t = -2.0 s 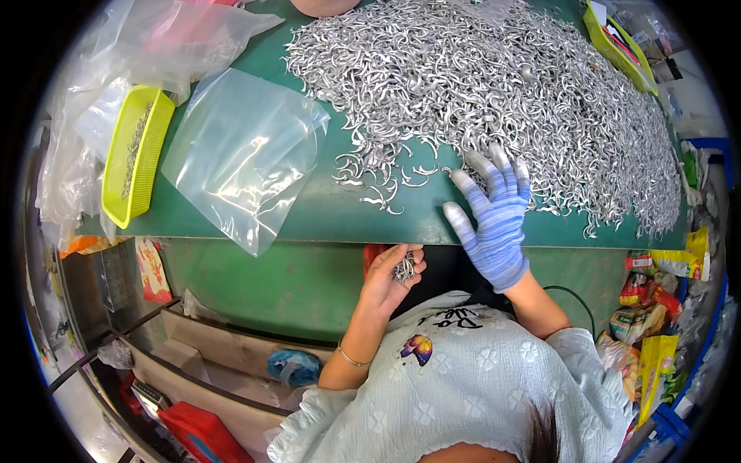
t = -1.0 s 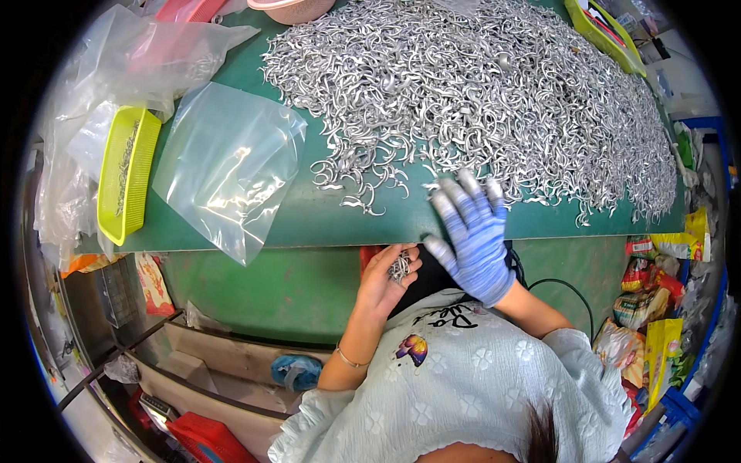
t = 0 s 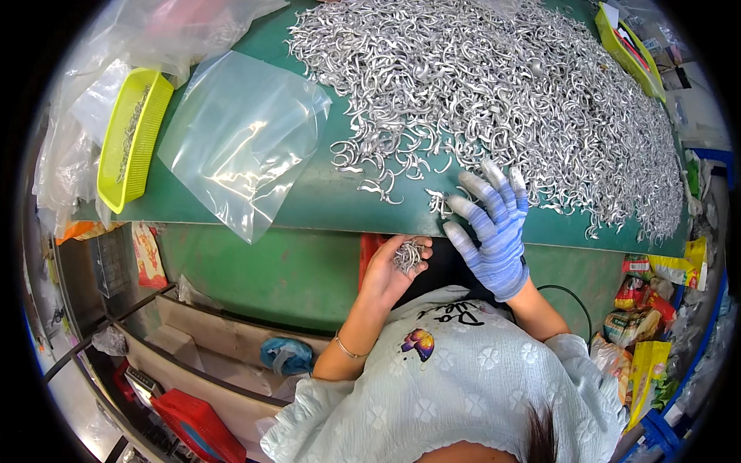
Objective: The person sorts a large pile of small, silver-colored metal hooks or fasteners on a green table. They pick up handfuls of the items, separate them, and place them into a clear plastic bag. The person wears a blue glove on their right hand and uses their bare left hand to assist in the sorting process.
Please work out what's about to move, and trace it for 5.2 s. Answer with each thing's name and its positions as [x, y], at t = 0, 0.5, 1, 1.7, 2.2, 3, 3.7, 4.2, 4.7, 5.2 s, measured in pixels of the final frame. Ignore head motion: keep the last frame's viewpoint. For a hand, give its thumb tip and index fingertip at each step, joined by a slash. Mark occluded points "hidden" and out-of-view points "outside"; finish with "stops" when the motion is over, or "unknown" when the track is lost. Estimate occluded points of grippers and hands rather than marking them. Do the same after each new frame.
handful of silver metal hooks: [406, 257] [408, 256] [409, 256] [412, 258] [416, 258] [419, 248] [412, 259] stops
left hand: [400, 233]/[418, 234] [402, 233]/[421, 232] [404, 233]/[420, 234] [403, 233]/[425, 236] [409, 234]/[433, 239] [408, 222]/[434, 224] [411, 233]/[423, 234] [398, 225]/[424, 221] [406, 231]/[422, 234] [403, 232]/[424, 239]
right hand: [448, 228]/[452, 205] [459, 192]/[464, 169] [476, 167]/[480, 150] [450, 217]/[453, 205] [455, 228]/[459, 210] [457, 242]/[453, 216] [432, 266]/[422, 244] [424, 271]/[427, 230] [413, 218]/[423, 165] [465, 215]/[482, 175]

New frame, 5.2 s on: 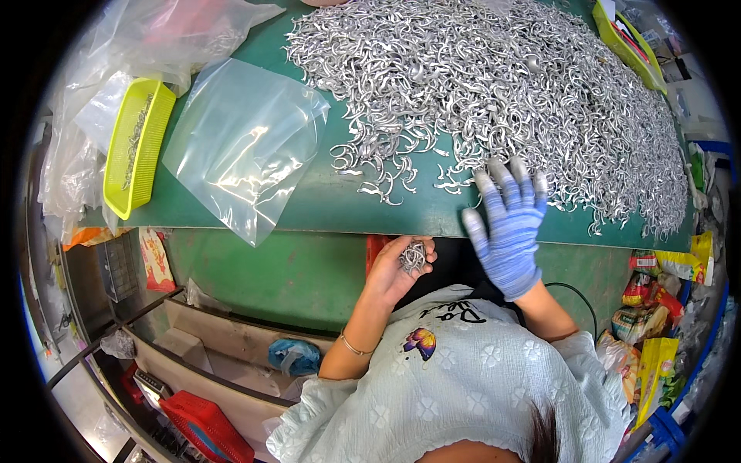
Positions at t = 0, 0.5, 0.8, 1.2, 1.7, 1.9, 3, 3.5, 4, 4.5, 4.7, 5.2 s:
left hand: [405, 233]/[426, 239] [405, 231]/[424, 227] [414, 231]/[429, 238] [409, 232]/[424, 242] [410, 234]/[425, 241] [415, 233]/[430, 241] [416, 235]/[428, 246] [426, 241]/[439, 241] stops
right hand: [465, 214]/[480, 174] [390, 233]/[386, 175] [447, 178]/[446, 150] [449, 171]/[452, 160] [443, 178]/[444, 159] [423, 175]/[426, 164] [456, 200]/[460, 181] [460, 187]/[463, 177] [459, 180]/[463, 171] [451, 185]/[455, 166] [464, 178]/[465, 168] [469, 177]/[473, 163]

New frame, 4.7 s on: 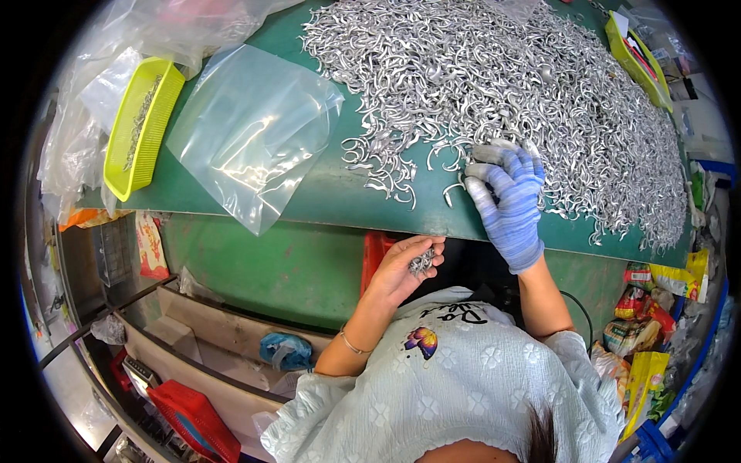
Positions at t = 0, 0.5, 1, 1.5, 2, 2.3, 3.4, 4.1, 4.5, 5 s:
handful of silver metal hooks: [421, 263] [422, 263] [421, 260] [416, 262] [423, 262] [419, 265] [234, 117] [234, 110] stops
clear plastic bag: [255, 134] [255, 134] [255, 134] [255, 134] [255, 134] [255, 134] [223, 128] [228, 138] stops
left hand: [427, 241]/[442, 240] [428, 241]/[443, 241] [414, 234]/[437, 243] [417, 234]/[428, 250] [414, 227]/[447, 228] [418, 232]/[436, 246] [256, 124]/[220, 118] [403, 236]/[412, 241] [449, 237]/[467, 238] [450, 242]/[466, 236]
right hand: [474, 180]/[475, 171] [477, 180]/[483, 166] [467, 233]/[469, 219] [435, 172]/[441, 158] [445, 272]/[444, 251] [477, 242]/[474, 226] [505, 201]/[507, 193] [460, 241]/[471, 210] [477, 221]/[492, 191] [498, 236]/[508, 212]

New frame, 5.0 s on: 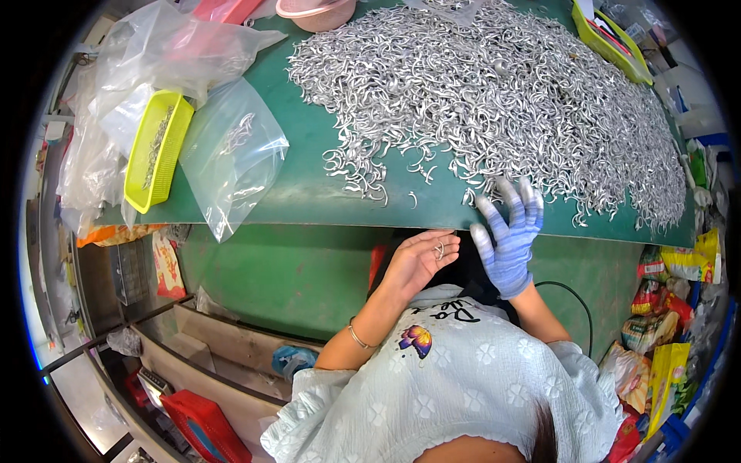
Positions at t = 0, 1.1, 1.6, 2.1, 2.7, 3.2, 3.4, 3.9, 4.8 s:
small bunch of silver metal hooks: [439, 250] [455, 253] [439, 255] [430, 253] [419, 244] [406, 261] [403, 256] [405, 254] [398, 259]
left hand: [434, 239]/[451, 233] [455, 242]/[468, 234] [437, 241]/[452, 234] [422, 238]/[439, 232] [410, 227]/[429, 222] [411, 234]/[422, 237] [407, 232]/[418, 234] [403, 235]/[417, 229] [395, 232]/[412, 229]
right hand: [474, 226]/[481, 202] [479, 234]/[484, 207] [511, 199]/[512, 189] [426, 195]/[424, 176] [441, 193]/[439, 180] [399, 221]/[389, 194] [424, 197]/[419, 178] [389, 182]/[379, 170] [368, 151]/[368, 142]

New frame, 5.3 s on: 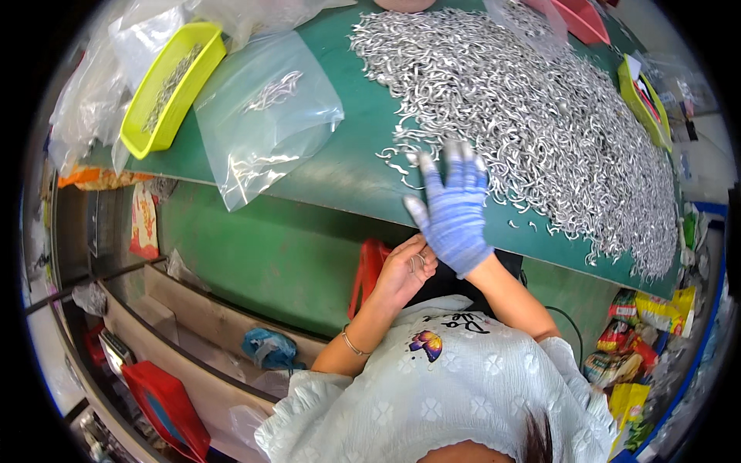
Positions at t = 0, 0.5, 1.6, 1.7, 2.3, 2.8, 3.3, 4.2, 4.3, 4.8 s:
right hand: [407, 198]/[423, 153] [365, 174]/[372, 128] [453, 152]/[472, 111] [457, 137]/[477, 96] [462, 191]/[476, 144] [442, 184]/[464, 144] [391, 186]/[422, 139] [480, 192]/[479, 164] [482, 190]/[482, 162] [459, 194]/[458, 164]

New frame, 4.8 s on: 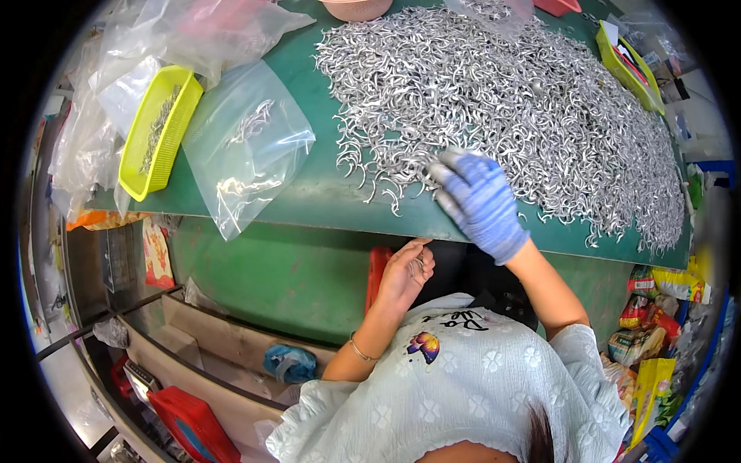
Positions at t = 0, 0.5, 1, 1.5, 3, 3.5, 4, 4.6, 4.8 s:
small bunch of silver metal hooks: [415, 267] [416, 267] [414, 265] [414, 267] [419, 267] [420, 267] [429, 261] hidden hidden
left hand: [418, 246]/[426, 241] [420, 246]/[428, 242] [416, 246]/[425, 241] [417, 246]/[425, 240] [423, 244]/[430, 241] [423, 244]/[431, 242] [455, 249]/[462, 245] [143, 117]/[160, 99] [260, 119]/[283, 100]
right hand: [441, 195]/[435, 166] [428, 190]/[420, 163] [491, 143]/[496, 125] [475, 156]/[479, 144] [507, 148]/[506, 134] [533, 143]/[533, 130] [488, 199]/[486, 177] [471, 212]/[462, 196] [503, 194]/[498, 176]

